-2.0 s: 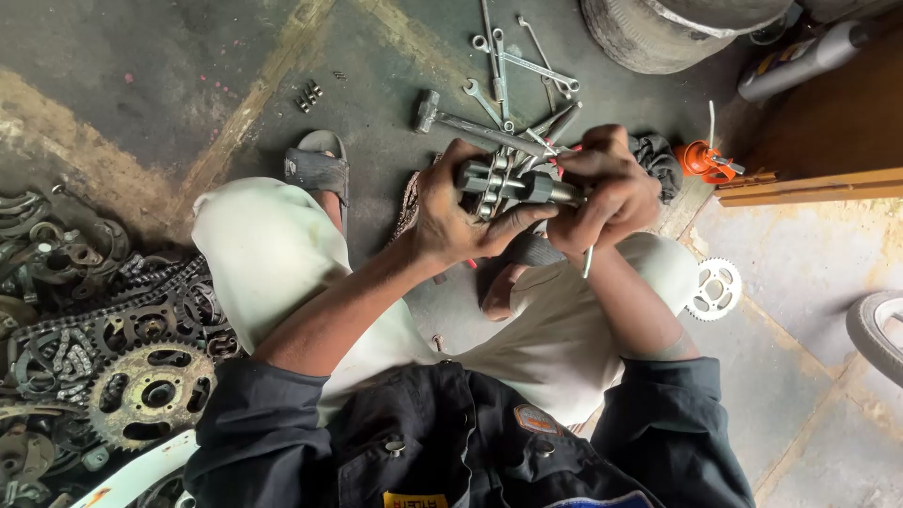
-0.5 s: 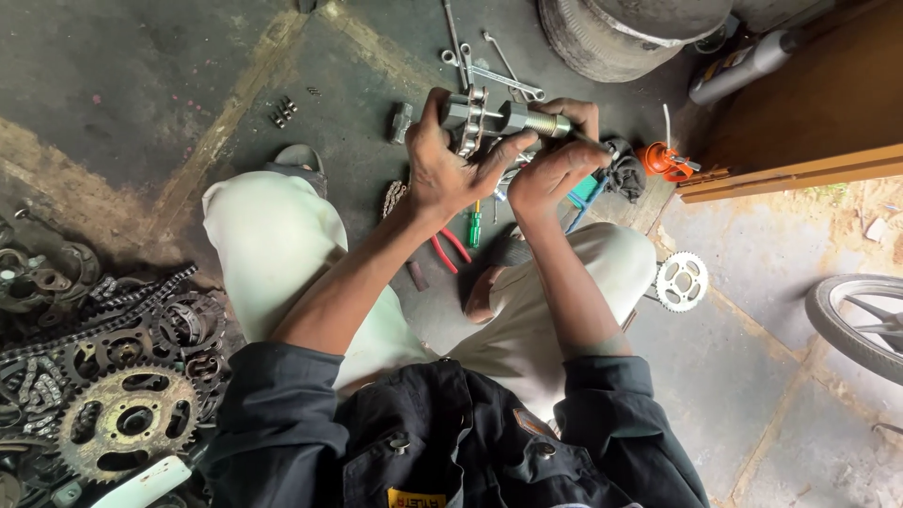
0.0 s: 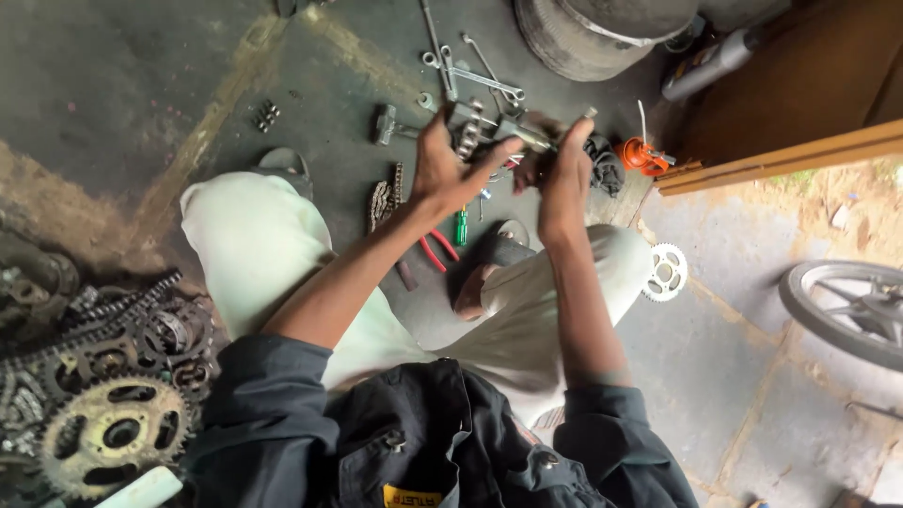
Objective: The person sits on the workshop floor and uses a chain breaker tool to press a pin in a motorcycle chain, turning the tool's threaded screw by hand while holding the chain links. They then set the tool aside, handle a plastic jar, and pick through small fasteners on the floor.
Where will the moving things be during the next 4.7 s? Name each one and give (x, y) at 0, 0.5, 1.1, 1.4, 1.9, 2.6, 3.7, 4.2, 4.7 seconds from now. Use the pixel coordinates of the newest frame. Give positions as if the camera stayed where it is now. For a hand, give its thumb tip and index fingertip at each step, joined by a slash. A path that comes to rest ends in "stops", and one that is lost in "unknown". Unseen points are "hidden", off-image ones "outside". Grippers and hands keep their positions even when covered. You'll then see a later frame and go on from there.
metal chain breaker tool: (505, 130) (483, 155) (480, 170) (486, 178) (490, 182) (504, 162) (498, 131) (529, 147) (521, 152)
motorcycle roller chain: (470, 134) (445, 151) (436, 162) (439, 168) (448, 174) (460, 155) (458, 129) (489, 141) (476, 150)
left hand: (513, 147)/(488, 114) (496, 181)/(478, 171) (484, 189)/(467, 171) (486, 195)/(468, 190) (491, 201)/(477, 184) (502, 177)/(484, 161) (504, 145)/(481, 118) (530, 168)/(515, 167) (521, 176)/(498, 143)
right hand: (589, 122)/(523, 126) (516, 239)/(536, 161) (515, 226)/(539, 161) (535, 191)/(538, 200) (540, 195)/(519, 195) (543, 190)/(543, 178) (512, 167)/(534, 126) (562, 172)/(571, 153) (546, 154)/(567, 152)

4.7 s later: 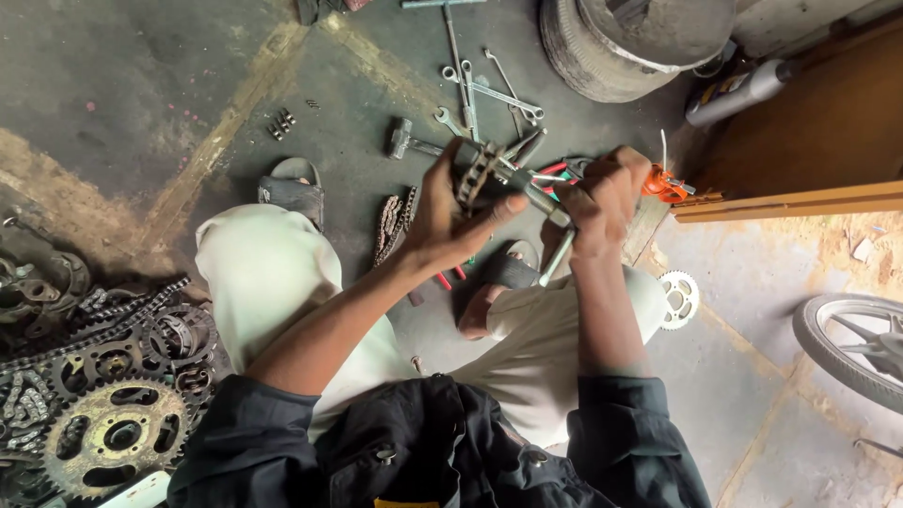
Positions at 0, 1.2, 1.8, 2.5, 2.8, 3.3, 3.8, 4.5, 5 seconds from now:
metal chain breaker tool: (521, 181) (515, 154) (521, 183) (527, 181) (533, 181) (527, 163) (522, 148) (522, 137) (527, 138)
motorcycle roller chain: (476, 176) (486, 147) (482, 173) (486, 174) (493, 173) (485, 161) (478, 144) (482, 133) (488, 128)
left hand: (520, 206)/(499, 169) (518, 169)/(477, 124) (516, 207)/(507, 168) (531, 206)/(516, 170) (535, 206)/(518, 178) (531, 181)/(520, 186) (523, 165)/(501, 152) (524, 151)/(513, 161) (532, 153)/(509, 133)
right hand: (546, 185)/(567, 184) (537, 177)/(534, 176) (554, 245)/(555, 196) (565, 246)/(561, 189) (567, 244)/(581, 181) (584, 198)/(575, 147) (569, 191)/(557, 160) (578, 186)/(560, 152) (579, 185)/(563, 152)

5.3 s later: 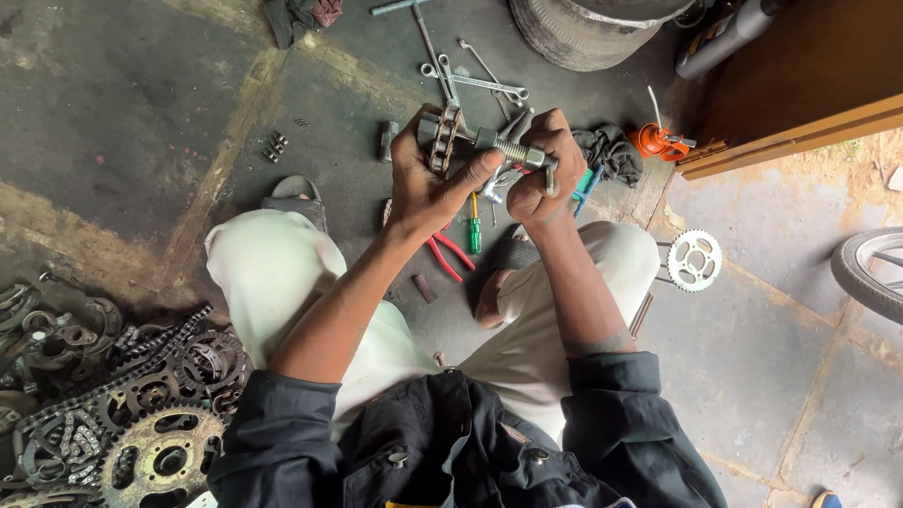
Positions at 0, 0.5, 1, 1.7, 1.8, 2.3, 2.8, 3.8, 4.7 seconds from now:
metal chain breaker tool: (485, 140) (489, 140) (503, 141) (493, 134) (493, 134) (490, 144) (487, 160) (490, 170) (497, 214)
motorcycle roller chain: (444, 138) (446, 140) (459, 143) (453, 135) (452, 132) (458, 146) (455, 158) (455, 161) (459, 203)
left hand: (493, 159)/(465, 140) (501, 166)/(461, 125) (517, 168)/(476, 124) (492, 149)/(457, 111) (487, 148)/(453, 107) (480, 161)/(444, 119) (479, 179)/(435, 128) (485, 196)/(431, 139) (500, 226)/(476, 218)
right hand: (542, 180)/(530, 146) (545, 182)/(529, 146) (556, 191)/(543, 145) (555, 173)/(535, 137) (552, 176)/(531, 140) (555, 155)/(518, 142) (545, 169)/(521, 164) (506, 192)/(530, 151) (535, 223)/(511, 212)

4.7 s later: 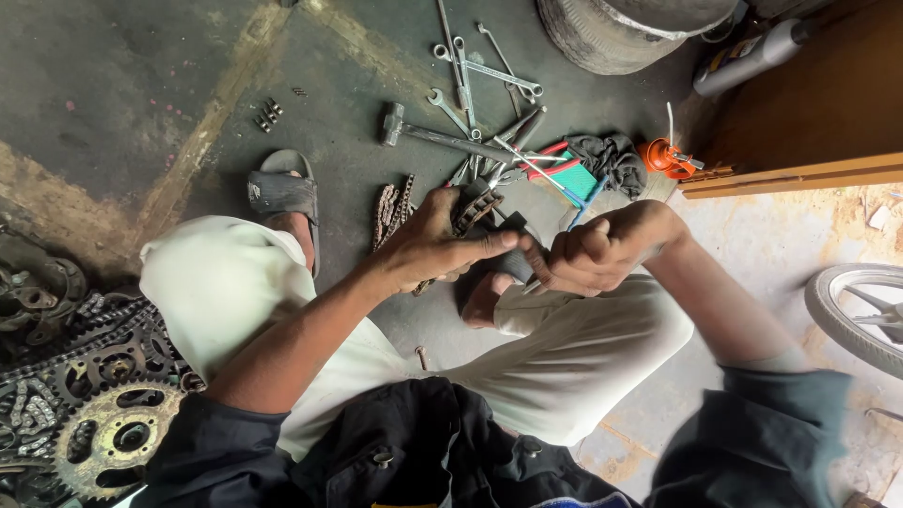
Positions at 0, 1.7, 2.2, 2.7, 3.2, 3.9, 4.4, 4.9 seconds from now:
metal chain breaker tool: (512, 230) (531, 198) (528, 222) (539, 216) (513, 206) (526, 221) (513, 218) (510, 195)
motorcycle roller chain: (473, 213) (492, 190) (487, 212) (500, 212) (470, 198) (495, 204) (484, 200) (485, 178)
left hand: (515, 245)/(487, 229) (533, 215)/(511, 194) (527, 246)/(514, 217) (537, 244)/(532, 231) (512, 230)/(501, 190) (525, 261)/(520, 233) (519, 232)/(499, 188) (525, 206)/(501, 177)
right hand: (550, 244)/(528, 230) (571, 205)/(587, 218) (554, 259)/(551, 250) (535, 244)/(572, 218) (519, 218)/(548, 207) (549, 233)/(559, 241) (524, 235)/(544, 235) (517, 212)/(548, 219)

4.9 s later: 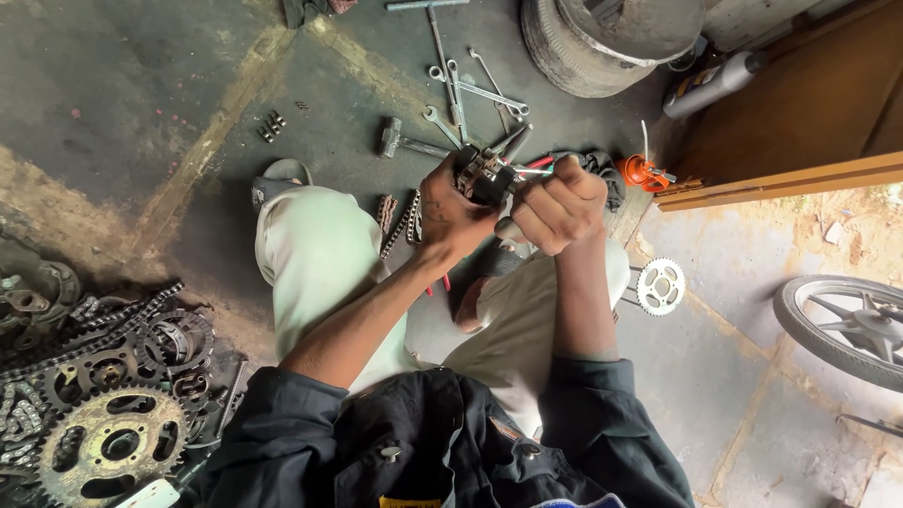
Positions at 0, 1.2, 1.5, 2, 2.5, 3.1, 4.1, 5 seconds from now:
metal chain breaker tool: (497, 185) (503, 203) (506, 199) (512, 168) (516, 170) (508, 173) (492, 163) (531, 261)
motorcycle roller chain: (473, 172) (477, 184) (474, 188) (485, 156) (486, 164) (479, 169) (467, 148) (494, 271)
left hand: (511, 199)/(487, 171) (508, 225)/(498, 177) (497, 226)/(479, 165) (519, 192)/(501, 169) (525, 200)/(502, 153) (515, 202)/(496, 177) (499, 172)/(471, 140) (535, 336)/(518, 311)
right hand: (504, 195)/(533, 204) (494, 235)/(539, 218) (518, 224)/(547, 205) (536, 173)/(557, 182) (533, 178)/(557, 178) (533, 180)/(536, 170) (534, 137)/(532, 162) (585, 295)/(566, 245)

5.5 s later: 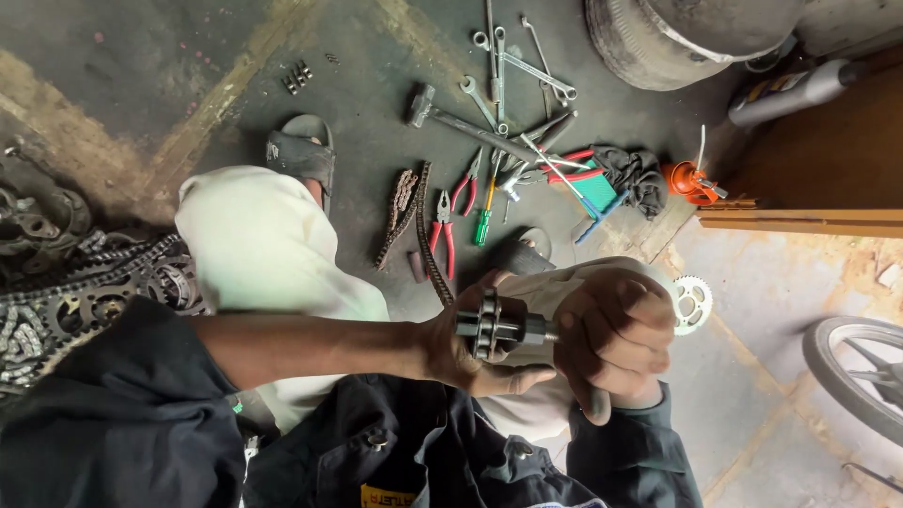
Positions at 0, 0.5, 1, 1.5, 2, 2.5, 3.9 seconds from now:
metal chain breaker tool: (531, 329) (566, 154) (563, 145) (563, 103) (557, 118) (566, 140) (554, 174)
motorcycle roller chain: (485, 325) (529, 156) (523, 133) (526, 90) (519, 103) (534, 123) (516, 161)
left hand: (542, 379)/(540, 341) (574, 215)/(554, 177) (557, 174)/(539, 116) (548, 125)/(528, 78) (540, 133)/(516, 87) (553, 151)/(526, 87) (545, 202)/(528, 135)
right hand: (567, 330)/(571, 332) (637, 146)/(632, 134) (627, 159)/(603, 150) (624, 107)/(606, 120) (621, 114)/(602, 134) (562, 152)/(603, 154) (628, 167)/(637, 138)

